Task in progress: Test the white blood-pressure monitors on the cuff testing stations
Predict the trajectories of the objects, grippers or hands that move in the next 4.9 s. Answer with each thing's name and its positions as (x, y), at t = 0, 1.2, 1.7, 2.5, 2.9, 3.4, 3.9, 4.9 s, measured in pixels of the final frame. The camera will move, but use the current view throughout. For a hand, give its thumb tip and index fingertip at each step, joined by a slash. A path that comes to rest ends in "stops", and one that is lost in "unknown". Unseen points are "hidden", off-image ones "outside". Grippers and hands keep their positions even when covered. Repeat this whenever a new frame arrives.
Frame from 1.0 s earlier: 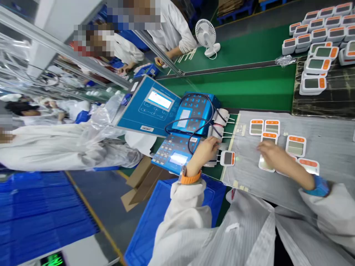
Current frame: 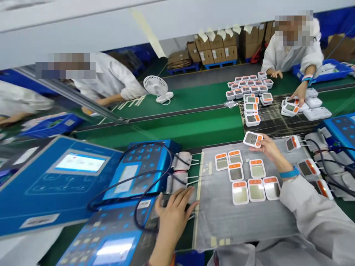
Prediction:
white and orange blood-pressure monitor: (253, 139) (252, 115) stops
white and orange blood-pressure monitor: (222, 161) (222, 161) (221, 160) (201, 159) (202, 159) (201, 160) (200, 159) (202, 162)
left hand: (194, 200)/(198, 188) (186, 161)/(191, 159) (198, 160)/(201, 160) (196, 156)/(198, 157) (197, 163)/(199, 161) (200, 163)/(200, 163) (202, 168)/(198, 153) (195, 180)/(198, 180)
right hand: (255, 142)/(256, 136) (246, 132)/(246, 131) (224, 168)/(221, 157) (199, 154)/(200, 159) (202, 152)/(201, 158) (199, 155)/(198, 158) (193, 165)/(197, 157) (233, 169)/(230, 167)

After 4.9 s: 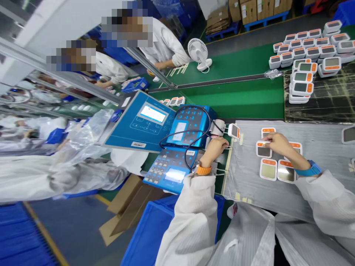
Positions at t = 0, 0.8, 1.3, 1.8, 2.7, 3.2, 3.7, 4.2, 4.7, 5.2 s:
white and orange blood-pressure monitor: (264, 149) (233, 147) stops
white and orange blood-pressure monitor: (268, 133) (268, 133) (268, 133) (268, 133) (268, 133) (268, 133) (268, 134) (249, 150) (228, 169) (227, 170)
left hand: (225, 145)/(228, 146) (227, 143)/(228, 143) (226, 142)/(228, 143) (225, 142)/(227, 143) (228, 148)/(228, 149) (227, 154)/(228, 139) (226, 153)/(228, 138) (221, 170)/(223, 171) (223, 167)/(223, 169) (221, 166)/(224, 168)
right hand: (263, 145)/(260, 143) (234, 140)/(230, 146) (234, 139)/(228, 147) unknown

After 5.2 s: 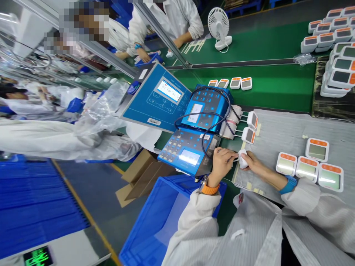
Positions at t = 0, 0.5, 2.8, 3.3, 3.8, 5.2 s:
white and orange blood-pressure monitor: (213, 83) (213, 83) hidden (274, 102) hidden (276, 121)
white and orange blood-pressure monitor: (223, 83) (223, 83) hidden (293, 100) (302, 123) (302, 123)
white and orange blood-pressure monitor: (235, 83) (235, 83) (268, 84) (280, 140) (285, 139) (285, 139)
white and orange blood-pressure monitor: (246, 83) (246, 83) (283, 84) (300, 141) (311, 147) (302, 141)
right hand: (241, 153)/(239, 156) (242, 152)/(240, 156) (265, 93)/(265, 83) (278, 151)/(274, 137) (310, 147)/(304, 141) outside

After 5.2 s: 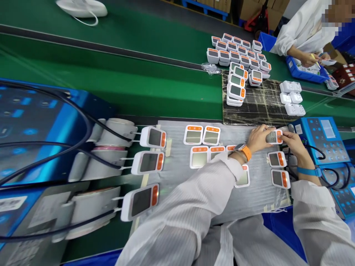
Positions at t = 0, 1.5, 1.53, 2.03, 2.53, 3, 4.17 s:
white and orange blood-pressure monitor: (232, 151) (232, 151) (232, 151) (232, 151) (232, 151) hidden (266, 138)
white and orange blood-pressure monitor: (274, 137) (239, 112) (239, 112) (239, 112) (239, 112) (239, 112) hidden
white and orange blood-pressure monitor: (277, 159) (277, 159) (277, 159) (282, 156) (282, 153) (272, 140) (241, 111)
left hand: (273, 145)/(275, 129) (253, 163)/(250, 148) (255, 162)/(253, 149) (276, 166)/(280, 150) (278, 164)/(283, 146) (270, 145)/(269, 141) (261, 147)/(264, 130)
right hand: (278, 135)/(275, 135) (277, 139)/(274, 135) (279, 140)/(275, 136) (289, 157)/(284, 157) (287, 154)/(285, 151) (279, 155)/(276, 156) (271, 136)/(269, 135)

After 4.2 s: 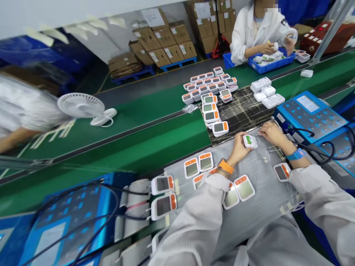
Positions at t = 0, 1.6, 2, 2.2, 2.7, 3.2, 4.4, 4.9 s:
white and orange blood-pressure monitor: (250, 141) (254, 138) stops
white and orange blood-pressure monitor: (206, 162) (206, 162) (206, 162) (206, 162) (246, 149) (263, 154) stops
right hand: (259, 134)/(258, 134) (260, 138)/(259, 142) (261, 138)/(258, 142) (265, 137)/(260, 137) (250, 148)/(246, 145) (273, 148)/(270, 149) (271, 151)/(268, 152) (272, 152)/(270, 157)

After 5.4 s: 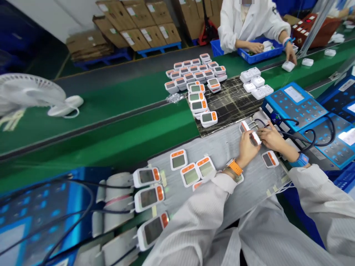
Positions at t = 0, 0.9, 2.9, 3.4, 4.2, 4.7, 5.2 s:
white and orange blood-pressure monitor: (270, 159) (273, 156) (210, 114) (208, 110) (206, 112) stops
white and orange blood-pressure monitor: (206, 168) (206, 168) (206, 168) (204, 167) (202, 167) (237, 155) (262, 158)
left hand: (259, 144)/(255, 131) (272, 167)/(267, 152) (220, 124)/(203, 106) (218, 117)/(197, 104) (213, 159)/(209, 154) (238, 163)/(240, 146) (265, 168)/(260, 152)
right hand: (262, 139)/(258, 142) (280, 156)/(275, 154) (272, 146)/(271, 139) (257, 140)/(261, 136) (244, 124)/(251, 122) (239, 155)/(238, 156) (274, 154)/(269, 154)

